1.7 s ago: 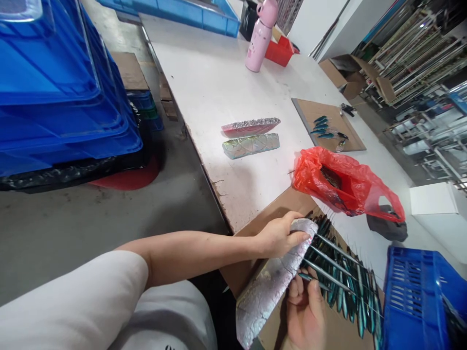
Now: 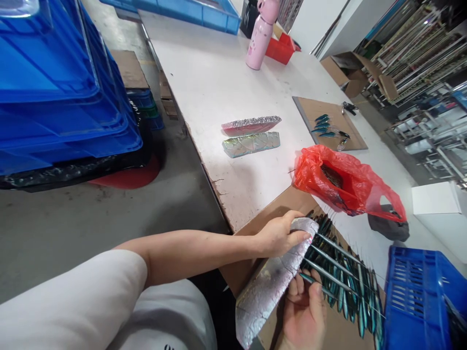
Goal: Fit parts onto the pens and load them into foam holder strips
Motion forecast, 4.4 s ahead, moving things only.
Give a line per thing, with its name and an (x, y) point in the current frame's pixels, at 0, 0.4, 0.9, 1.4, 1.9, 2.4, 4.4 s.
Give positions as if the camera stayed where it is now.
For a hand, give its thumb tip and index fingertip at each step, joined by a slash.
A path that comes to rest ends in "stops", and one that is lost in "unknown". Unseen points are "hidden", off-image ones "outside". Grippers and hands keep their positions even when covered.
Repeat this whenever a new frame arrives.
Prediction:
left hand: (309, 236)/(306, 218) (310, 236)/(305, 218) (310, 236)/(306, 219) (308, 234)/(305, 217) (305, 232)/(304, 216) (304, 232)/(303, 217) (303, 220)/(300, 213)
right hand: (316, 282)/(313, 275) (316, 283)/(312, 275) (316, 286)/(316, 278) (313, 286)/(318, 279) (320, 291)/(322, 277) (316, 286)/(316, 276) (332, 333)/(334, 320)

